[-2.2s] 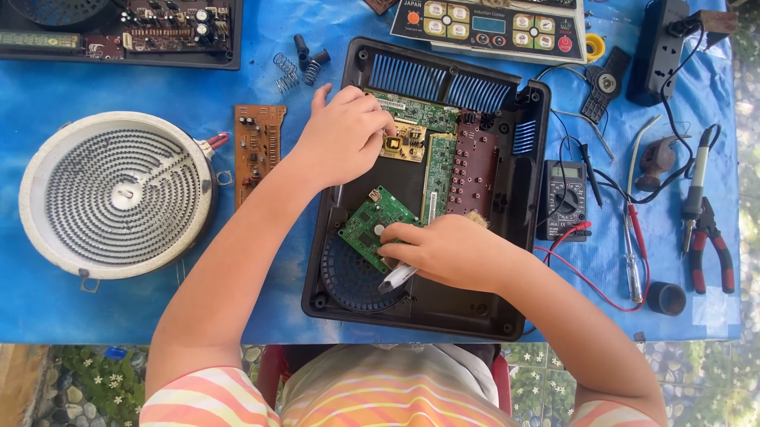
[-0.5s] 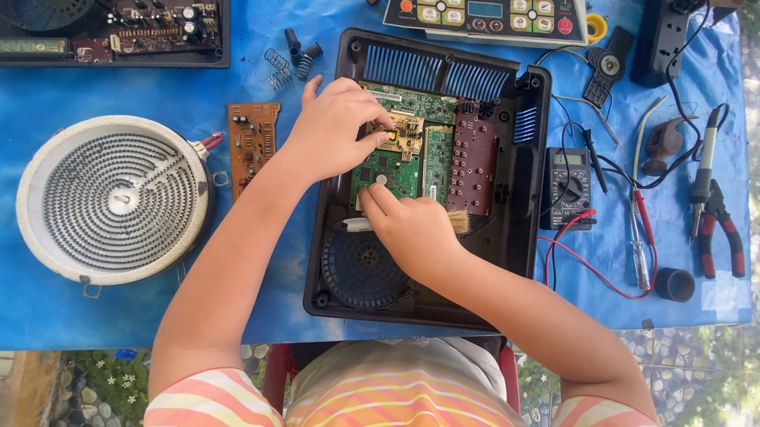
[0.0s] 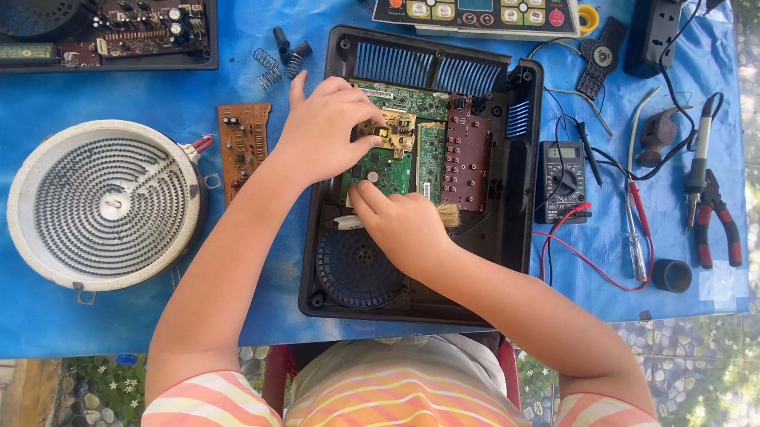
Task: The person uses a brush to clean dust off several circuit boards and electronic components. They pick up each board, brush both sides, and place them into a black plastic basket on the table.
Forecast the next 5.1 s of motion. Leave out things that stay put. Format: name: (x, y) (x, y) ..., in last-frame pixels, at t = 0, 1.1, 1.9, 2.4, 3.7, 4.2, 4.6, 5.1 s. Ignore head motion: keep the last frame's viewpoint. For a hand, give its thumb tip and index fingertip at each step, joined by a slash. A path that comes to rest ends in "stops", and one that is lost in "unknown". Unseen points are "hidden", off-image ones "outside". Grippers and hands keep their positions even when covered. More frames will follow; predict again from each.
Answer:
paintbrush with dark handle: (395, 219) (408, 214) (466, 182) (481, 208) (507, 199) (506, 198) (506, 196) (518, 179)
left hand: (379, 141)/(381, 128) (365, 118)/(377, 123) (372, 138)/(375, 127) (376, 139)/(377, 126) (431, 196)/(433, 130) (431, 195)/(434, 130) (433, 194)/(435, 129) (380, 188)/(358, 161)
right hand: (388, 209)/(361, 189) (376, 222)/(362, 183) (426, 181)/(408, 154) (441, 221)/(430, 193) (467, 198)/(466, 151) (462, 195)/(468, 152) (466, 194)/(472, 155) (488, 150)/(492, 139)

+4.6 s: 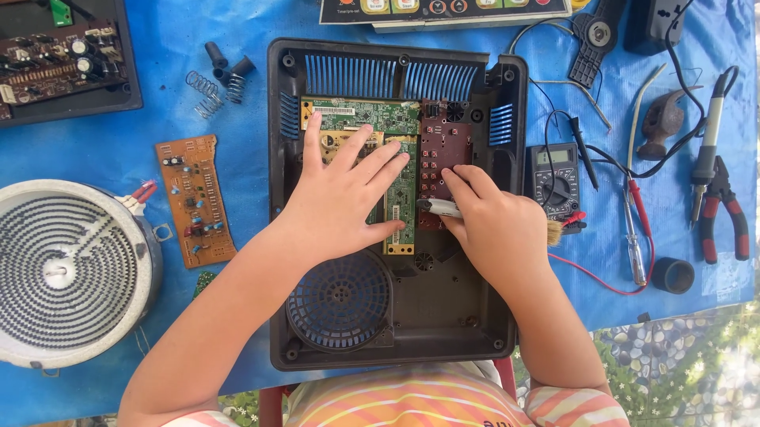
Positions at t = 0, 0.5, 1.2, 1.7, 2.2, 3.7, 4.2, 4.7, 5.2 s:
paintbrush with dark handle: (490, 218) (502, 205) (503, 201) (508, 210) (576, 373) (427, 384) (459, 349) (460, 364) (500, 349)
small yellow circuit board with green underside: (351, 149) (351, 149) (355, 153) (361, 172) (374, 358) (374, 284) (372, 283) (375, 287) (393, 298)
left hand: (408, 226)/(405, 152) (345, 234)/(318, 204) (333, 163)/(335, 153) (355, 237)/(357, 202) (334, 410)/(348, 382) (336, 310)/(322, 309) (334, 311)/(322, 311) (334, 317)/(329, 318) (362, 318)/(349, 304)
right hand: (447, 215)/(450, 174) (466, 173)/(470, 160) (461, 177)/(469, 162) (471, 181)/(476, 169) (659, 369)/(560, 353) (422, 413)/(406, 397) (460, 377)/(441, 357) (474, 386)/(449, 371) (512, 356)/(488, 339)

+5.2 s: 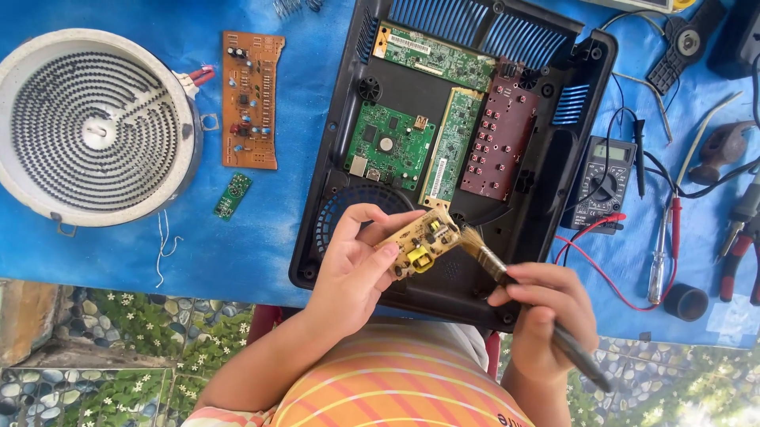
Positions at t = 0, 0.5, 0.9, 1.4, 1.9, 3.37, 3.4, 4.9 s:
paintbrush with dark handle: (528, 305) (501, 304) (502, 302) (508, 296) (515, 317) (554, 329) (569, 335) (532, 320)
small yellow circuit board with green underside: (422, 243) (434, 295) (439, 289) (453, 266) (448, 262) (432, 262) (434, 260) (446, 267)
left hand: (394, 247)/(387, 229) (420, 284)/(431, 265) (420, 271)/(442, 239) (451, 292)/(448, 259) (445, 288)/(441, 255) (439, 272)/(439, 245) (437, 272)/(438, 245) (421, 246)/(417, 237)
right hand: (544, 311)/(515, 296) (482, 294)/(475, 267) (482, 285)/(470, 281) (503, 290)/(491, 283) (550, 362)/(519, 335) (605, 353)/(556, 332) (623, 357)/(570, 336) (582, 328)/(532, 317)

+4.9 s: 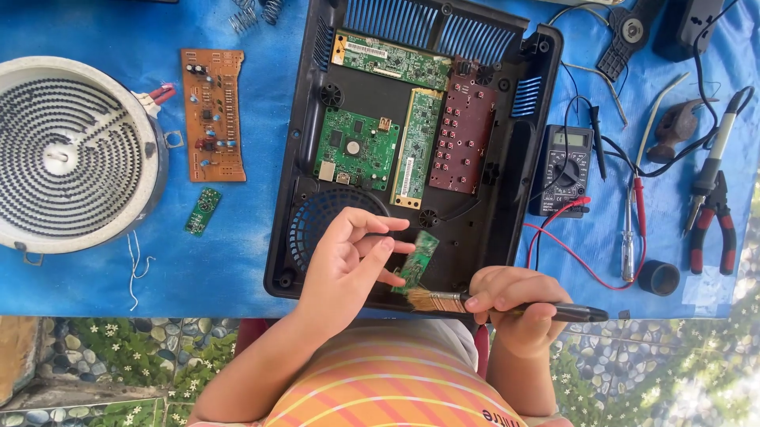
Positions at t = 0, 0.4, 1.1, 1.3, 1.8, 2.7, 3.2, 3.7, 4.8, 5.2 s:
paintbrush with dark handle: (501, 306) (534, 290) (499, 305) (498, 314) (515, 287) (467, 303) (461, 317) (457, 319) (466, 280) (462, 282)
small yellow circuit board with green underside: (416, 262) (426, 259) (431, 263) (427, 258) (421, 256) (389, 244) (383, 245) (390, 248) (381, 242) (383, 238)
left hand: (389, 244)/(385, 236) (434, 284)/(402, 252) (426, 279)/(406, 261) (417, 271)/(404, 262) (419, 266)/(416, 268) (366, 249)/(379, 216) (367, 247)/(398, 208) (372, 249)/(409, 215) (367, 234)/(399, 204) (367, 231)/(399, 205)
right hand: (546, 308)/(502, 304) (574, 301)/(534, 294) (513, 310)/(477, 296) (517, 320)/(469, 311) (546, 319)/(504, 304) (504, 347)/(454, 319) (499, 356)/(447, 338) (499, 340)/(455, 340) (498, 323)/(451, 312) (506, 322)/(453, 303)

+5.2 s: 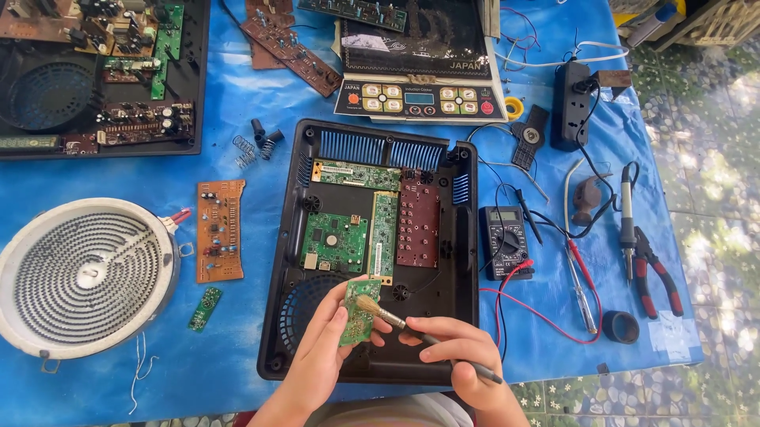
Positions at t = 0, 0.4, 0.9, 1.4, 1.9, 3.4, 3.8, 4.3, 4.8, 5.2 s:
paintbrush with dark handle: (425, 338) (412, 361) (414, 360) (414, 355) (404, 368) (423, 336) (410, 363) (409, 364) (414, 364) (408, 361)
left hand: (344, 305)/(371, 282) (339, 302)/(360, 279) (344, 305)/(370, 282) (339, 303)/(368, 288) (338, 305)/(369, 277) (336, 304)/(361, 273) (337, 305)/(364, 276) (340, 306)/(366, 277) (331, 301)/(358, 272) (332, 305)/(356, 273)
right hand: (462, 366)/(423, 360) (445, 375)/(410, 380) (444, 370)/(412, 377) (445, 381)/(416, 379) (439, 411)/(404, 400) (456, 369)/(426, 351) (453, 402)/(420, 378) (454, 399)/(413, 394) (454, 395)/(414, 394) (448, 407)/(412, 403)

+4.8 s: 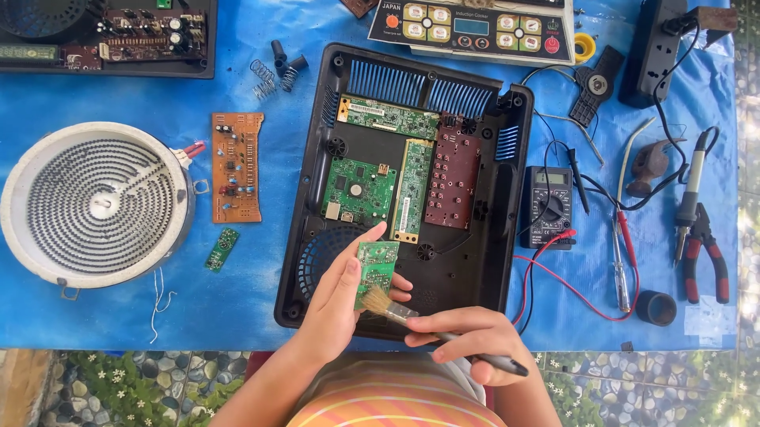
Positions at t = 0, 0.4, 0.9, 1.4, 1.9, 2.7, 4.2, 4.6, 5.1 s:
paintbrush with dark handle: (439, 332) (433, 329) (461, 297) (451, 341) (451, 319) (448, 322) (458, 319) (443, 326) (430, 368)
small yellow circuit board with green underside: (375, 274) (376, 272) (378, 279) (372, 273) (358, 277) (359, 288) (363, 290) (370, 292) (346, 285)
left hand: (355, 258)/(384, 227) (356, 262)/(383, 228) (359, 263)/(397, 238) (364, 261)/(381, 236) (343, 256)/(364, 250) (335, 269)/(401, 244) (326, 270)/(399, 273) (336, 273)/(413, 267) (294, 269)/(380, 267)
right hand: (483, 371)/(436, 362) (475, 382)/(434, 371) (490, 334)/(462, 332) (488, 358)/(450, 355) (491, 362)/(454, 350) (488, 381)/(451, 356) (533, 354)/(465, 344) (517, 385)/(452, 370) outside/(427, 399)

